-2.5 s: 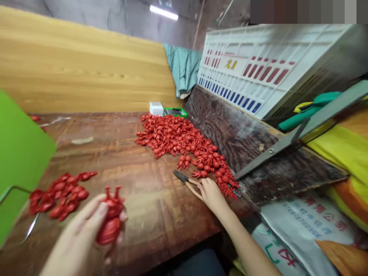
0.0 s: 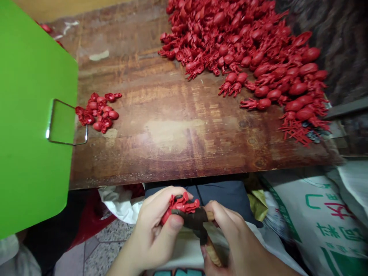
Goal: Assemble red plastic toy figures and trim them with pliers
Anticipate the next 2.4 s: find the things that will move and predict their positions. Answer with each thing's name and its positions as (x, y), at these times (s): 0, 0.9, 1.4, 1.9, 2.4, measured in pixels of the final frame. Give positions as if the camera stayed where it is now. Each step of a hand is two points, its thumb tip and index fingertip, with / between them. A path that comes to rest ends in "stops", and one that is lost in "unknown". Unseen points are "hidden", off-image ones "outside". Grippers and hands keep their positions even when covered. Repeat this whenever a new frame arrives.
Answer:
pliers with tan handles: (204, 226) (253, 164) (232, 134) (222, 121) hidden
red plastic toy figure: (181, 208) (128, 208) hidden hidden hidden
left hand: (179, 213)/(192, 201) (136, 201)/(135, 207) (112, 171)/(124, 173) (84, 111)/(89, 113) (88, 115)/(88, 114)
right hand: (206, 247)/(200, 224) (244, 174)/(234, 168) (228, 143)/(240, 136) (221, 126)/(225, 123) (175, 77)/(175, 72)

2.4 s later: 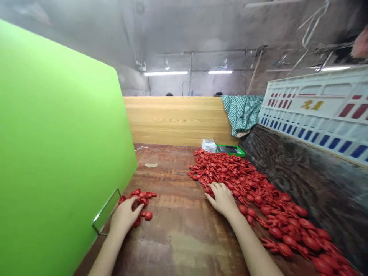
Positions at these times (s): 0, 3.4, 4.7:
red toy figure half shell: hidden (196, 175) (204, 175)
red toy figure half with limbs: hidden (209, 184) (214, 178)
left hand: (141, 203)/(139, 200) (206, 174)/(205, 172) (205, 166)/(204, 165)
right hand: (209, 193)/(209, 189) (206, 190)/(204, 181) (214, 173)/(213, 171)

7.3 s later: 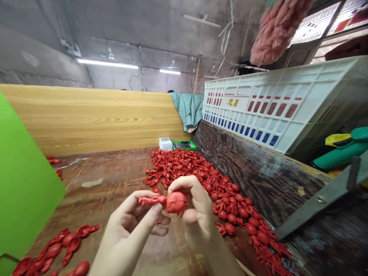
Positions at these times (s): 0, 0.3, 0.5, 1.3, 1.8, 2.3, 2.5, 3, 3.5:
red toy figure half shell: (170, 205) (163, 196) (157, 206) (155, 215) (152, 211) (152, 202) (151, 203) (154, 200) (168, 209)
red toy figure half with limbs: (170, 200) (168, 193) (164, 203) (159, 207) (156, 207) (158, 209) (158, 207) (161, 206) (172, 219)
left hand: (166, 204)/(162, 203) (154, 216)/(151, 185) (156, 214)/(155, 193) (155, 214)/(154, 197) (162, 215)/(149, 194) (159, 206)/(153, 187) (161, 213)/(152, 189) (157, 203)/(155, 189) (168, 212)/(167, 204)
right hand: (184, 216)/(169, 195) (160, 208)/(159, 178) (159, 220)/(152, 184) (160, 219)/(154, 192) (161, 222)/(149, 189) (167, 198)/(151, 184) (157, 210)/(149, 190) (158, 206)/(156, 189) (172, 194)/(174, 223)

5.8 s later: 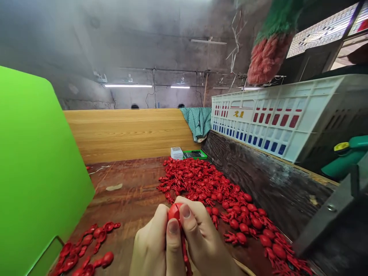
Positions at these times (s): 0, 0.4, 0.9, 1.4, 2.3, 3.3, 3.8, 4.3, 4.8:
pliers with tan handles: (241, 267) (241, 267) (241, 267) (241, 267) (241, 267) (241, 267) (241, 267) (241, 265) outside
red toy figure half shell: (174, 215) (173, 212) (174, 217) (177, 210) (178, 201) (196, 208) (176, 210) outside outside
red toy figure half with limbs: (181, 219) (181, 221) (182, 227) (184, 215) (178, 196) (198, 206) (177, 207) outside outside
right hand: (183, 210)/(182, 233) (176, 207)/(180, 231) (182, 207)/(189, 234) (187, 200)/(185, 225) (184, 199)/(176, 190) (200, 222)/(181, 201) (165, 210)/(175, 205) outside/(245, 273) outside

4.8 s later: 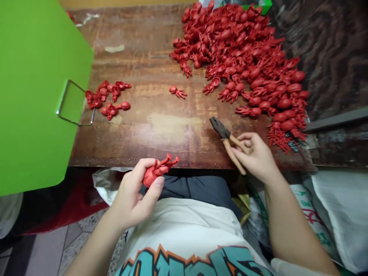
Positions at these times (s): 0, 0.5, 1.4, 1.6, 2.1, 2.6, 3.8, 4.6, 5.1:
pliers with tan handles: (228, 140) (194, 203) (188, 203) (189, 203) (183, 197) (190, 198) (196, 218) (203, 217) (199, 180)
red toy figure half shell: (156, 173) (170, 177) (169, 176) (171, 176) (175, 184) (182, 187) (164, 211) (107, 248) hidden
red toy figure half with limbs: (159, 169) (172, 174) (170, 174) (172, 173) (178, 181) (185, 184) (168, 208) (113, 245) hidden
left hand: (161, 178)/(163, 168) (163, 172)/(176, 167) (166, 191)/(175, 164) (164, 188)/(177, 167) (188, 200)/(184, 170) (199, 205)/(194, 168) (185, 230)/(163, 224) (113, 263)/(133, 245) (120, 199)/(111, 187)
right hand: (227, 148)/(236, 142) (190, 229)/(206, 189) (200, 226)/(205, 188) (205, 210)/(204, 187) (188, 204)/(189, 180) (191, 206)/(192, 191) (185, 239)/(186, 217) (192, 205)/(204, 212) unknown

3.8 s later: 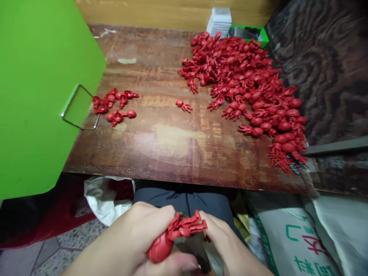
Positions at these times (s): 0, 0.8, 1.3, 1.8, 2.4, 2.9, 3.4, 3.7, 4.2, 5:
pliers with tan handles: (198, 242) (207, 242) (202, 197) (200, 170) (223, 131) (227, 134) stops
red toy figure half shell: (173, 236) outside hidden hidden hidden hidden hidden hidden hidden hidden
red toy figure half with limbs: (177, 232) outside hidden hidden hidden hidden hidden hidden hidden hidden
red toy figure half shell: hidden hidden hidden hidden (150, 89) (152, 87) (168, 93) (168, 91) (167, 89) (171, 92)
red toy figure half with limbs: (183, 105) (183, 105) (183, 105) (183, 105) (183, 105) (179, 104) (180, 99) (176, 97) (173, 98) (176, 96)
left hand: (200, 264)/(169, 252) outside (113, 211)/(104, 197) (115, 118)/(114, 115) (153, 76)/(158, 80) (147, 75)/(152, 84) (166, 85)/(169, 88) (166, 84)/(167, 90) (167, 80)/(165, 89) (171, 85)/(169, 87)
right hand: (188, 269)/(189, 241) (197, 227)/(210, 236) unknown

